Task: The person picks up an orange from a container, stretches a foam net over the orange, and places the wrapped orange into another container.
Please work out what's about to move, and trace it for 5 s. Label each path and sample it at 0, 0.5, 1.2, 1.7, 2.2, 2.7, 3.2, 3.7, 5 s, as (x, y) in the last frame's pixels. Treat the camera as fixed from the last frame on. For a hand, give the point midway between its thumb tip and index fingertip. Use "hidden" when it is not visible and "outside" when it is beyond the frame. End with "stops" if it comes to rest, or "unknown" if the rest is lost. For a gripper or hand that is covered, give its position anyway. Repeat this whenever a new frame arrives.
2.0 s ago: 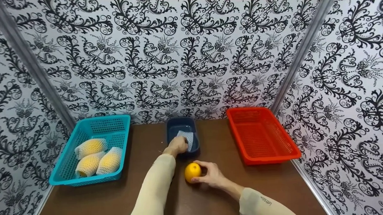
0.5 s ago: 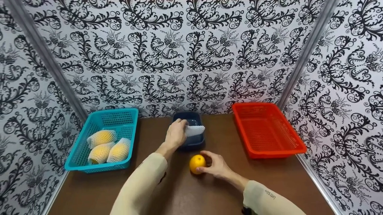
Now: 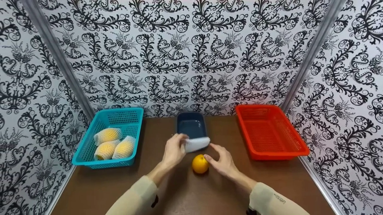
white foam net: (197, 144) (193, 157) (195, 155) (193, 159) (195, 157) (199, 156) (202, 158) (202, 161) (199, 157)
left hand: (187, 142) (183, 153) (187, 152) (195, 151) (199, 149) (198, 151) (194, 155) stops
right hand: (208, 152) (205, 162) (204, 155) (205, 151) (205, 150) (204, 150) (207, 151) (207, 156) (208, 150)

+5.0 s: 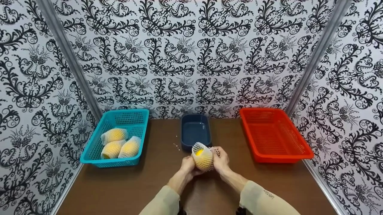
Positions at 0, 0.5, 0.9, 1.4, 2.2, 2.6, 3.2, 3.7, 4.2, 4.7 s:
orange: (203, 159) (202, 157) (199, 156) (202, 154) (207, 149) (206, 149) (198, 149) (197, 149) (190, 148) (180, 148)
white foam net: (203, 158) (202, 158) (199, 158) (202, 155) (206, 152) (206, 151) (198, 151) (197, 150) (190, 150) (180, 149)
left hand: (199, 157) (200, 155) (198, 156) (199, 158) (201, 152) (202, 151) (192, 149) (191, 151) (185, 150) (178, 148)
right hand: (212, 151) (212, 153) (210, 152) (203, 156) (209, 151) (207, 151) (202, 151) (198, 149) (192, 148) (183, 150)

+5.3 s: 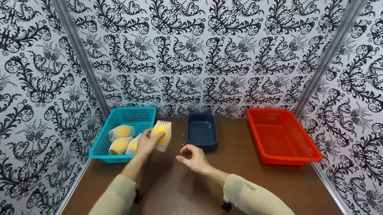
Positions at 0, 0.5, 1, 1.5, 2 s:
orange: (160, 135) (145, 125) (141, 124) (142, 125) (142, 130)
white foam net: (161, 136) (147, 125) (142, 124) (144, 125) (144, 130)
left hand: (161, 133) (148, 127) (142, 125) (143, 127) (144, 131)
right hand: (179, 157) (160, 163) (147, 162) (144, 160) (144, 159)

